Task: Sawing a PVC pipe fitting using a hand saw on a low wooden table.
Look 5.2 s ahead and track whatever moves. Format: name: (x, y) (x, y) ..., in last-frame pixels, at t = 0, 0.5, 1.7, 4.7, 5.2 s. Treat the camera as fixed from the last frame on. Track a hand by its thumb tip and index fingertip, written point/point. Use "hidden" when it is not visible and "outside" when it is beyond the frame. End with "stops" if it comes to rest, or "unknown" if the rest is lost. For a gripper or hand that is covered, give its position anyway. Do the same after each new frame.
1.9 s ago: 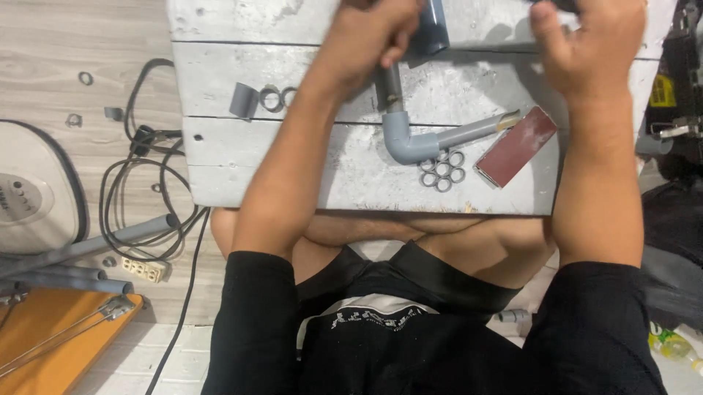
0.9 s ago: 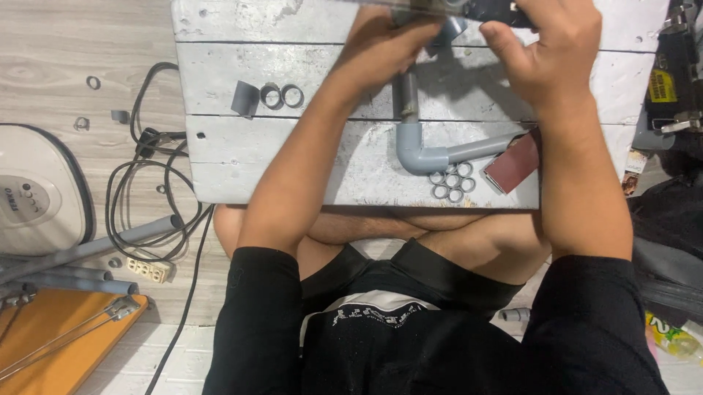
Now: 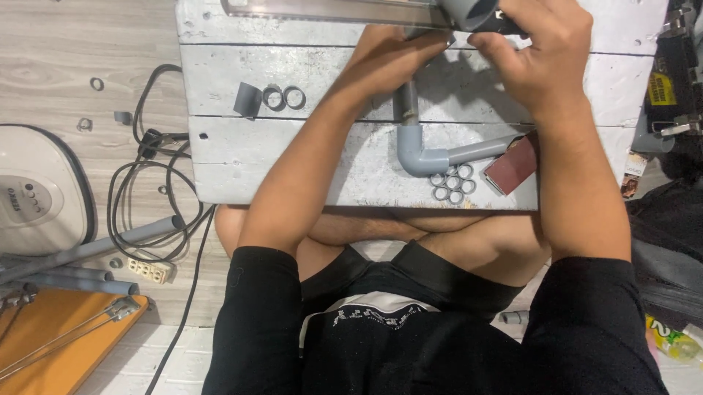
flat metal saw blade with black handle: (379, 13) (380, 10) hidden (546, 15) (549, 17)
left hand: (444, 45)/(446, 43) (448, 40)/(439, 63) outside/(371, 7) unknown
right hand: (463, 36)/(488, 4) (465, 35)/outside outside (526, 3)/(522, 2) (525, 3)/outside

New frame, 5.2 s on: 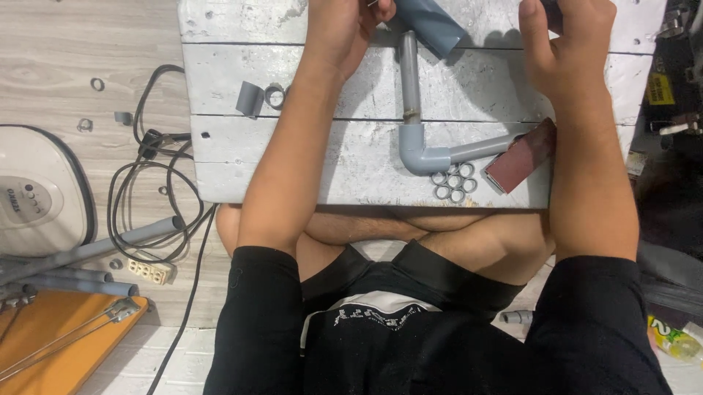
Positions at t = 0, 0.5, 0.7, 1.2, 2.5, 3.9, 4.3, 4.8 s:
flat metal saw blade with black handle: (551, 13) (540, 12) (537, 14) (511, 16) hidden (540, 19) stops
left hand: outside outside outside outside outside/(400, 7) outside outside outside
right hand: outside (518, 8)/outside (514, 11)/outside (492, 23)/outside (513, 8)/(522, 14) (515, 11)/(517, 1) (508, 11)/(514, 5) (513, 9)/(510, 7)

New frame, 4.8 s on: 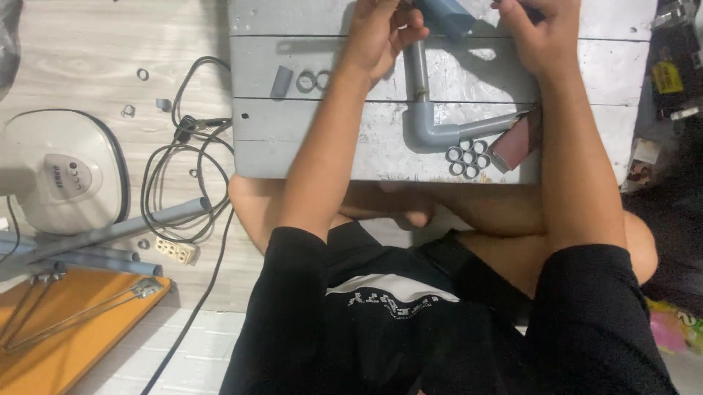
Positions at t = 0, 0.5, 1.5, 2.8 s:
flat metal saw blade with black handle: (525, 11) (521, 10) (488, 5) outside
right hand: (501, 6)/(499, 4) (500, 8)/(497, 3) (490, 18)/(499, 6) (538, 189)/(557, 183)

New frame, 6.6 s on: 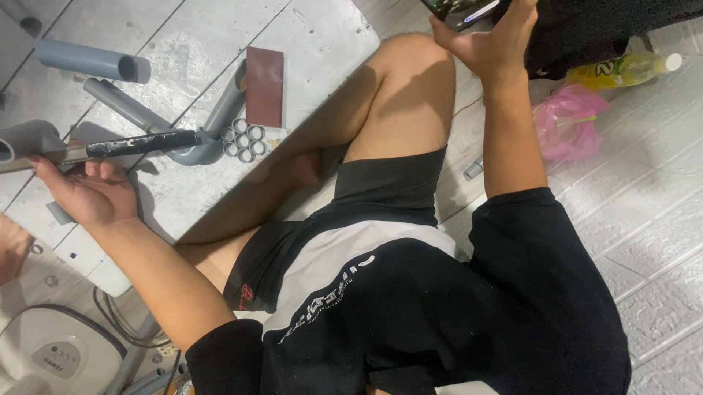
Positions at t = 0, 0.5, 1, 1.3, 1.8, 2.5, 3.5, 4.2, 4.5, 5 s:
grey PVC T-shaped pipe fitting: (31, 143) (33, 142) (30, 141) (25, 133) (42, 156) outside (28, 131) (53, 104) (55, 106) (15, 136)
flat metal saw blade with black handle: (82, 151) (85, 153) (84, 151) (78, 147) (90, 166) (18, 161) (41, 105) (38, 140) (56, 150) (40, 85)
smartphone: hidden (467, 10) (470, 3) outside (473, 16) hidden hidden hidden hidden hidden
left hand: (35, 164)/(50, 143) (40, 164)/(47, 142) (38, 159)/(55, 138) (40, 155)/(51, 132) (57, 174)/(65, 160) outside (58, 129)/(12, 110) (94, 138)/(67, 100) (101, 142)/(71, 105) (53, 150)/(39, 127)

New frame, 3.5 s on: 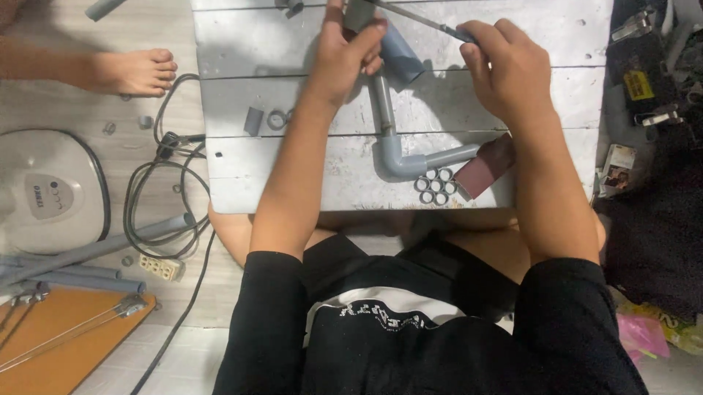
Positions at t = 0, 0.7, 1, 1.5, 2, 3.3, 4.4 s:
grey PVC T-shaped pipe fitting: (359, 15) (404, 19) (412, 24) (372, 15) (352, 7) (342, 13) (382, 15)
flat metal saw blade with black handle: (412, 16) (371, 28) (372, 44) (426, 7) outside (394, 19) (376, 32)
left hand: (381, 33)/outside (402, 60)/(403, 23) (406, 67)/(416, 31) (381, 44)/(389, 25) (352, 14)/(375, 16) (385, 33)/(383, 27) (406, 52)/(399, 70)
right hand: (464, 42)/(463, 25) (447, 50)/(451, 24) (447, 50)/(451, 25) (468, 30)/(477, 8) (532, 5)/outside (460, 41)/(462, 24) (443, 52)/(447, 33)

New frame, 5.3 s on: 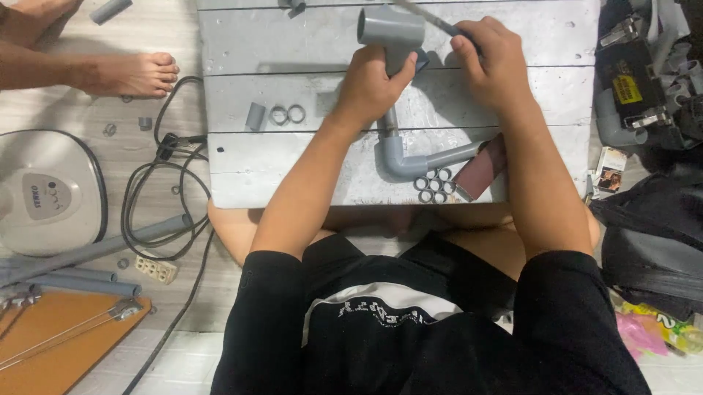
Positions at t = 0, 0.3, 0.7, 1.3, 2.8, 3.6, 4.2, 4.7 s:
grey PVC T-shaped pipe fitting: (392, 33) (362, 21) (352, 20) (375, 22) (377, 37) (371, 41) (364, 34) (379, 35)
flat metal saw blade with black handle: (431, 19) (457, 14) (413, 31) (366, 42) (401, 34) (395, 34) (417, 31) (407, 34)
left hand: (409, 59)/(400, 56) (391, 44)/(380, 35) (381, 38)/(367, 28) (395, 54)/(388, 66) (391, 52)/(385, 57) (389, 51)/(379, 53) (383, 36)/(376, 45) (396, 48)/(380, 36)
right hand: (454, 40)/(455, 29) (467, 30)/(466, 22) (443, 48)/(442, 37) (433, 62)/(433, 43) (446, 55)/(446, 38) (448, 57)/(452, 40) (456, 50)/(459, 36) (450, 52)/(456, 39)

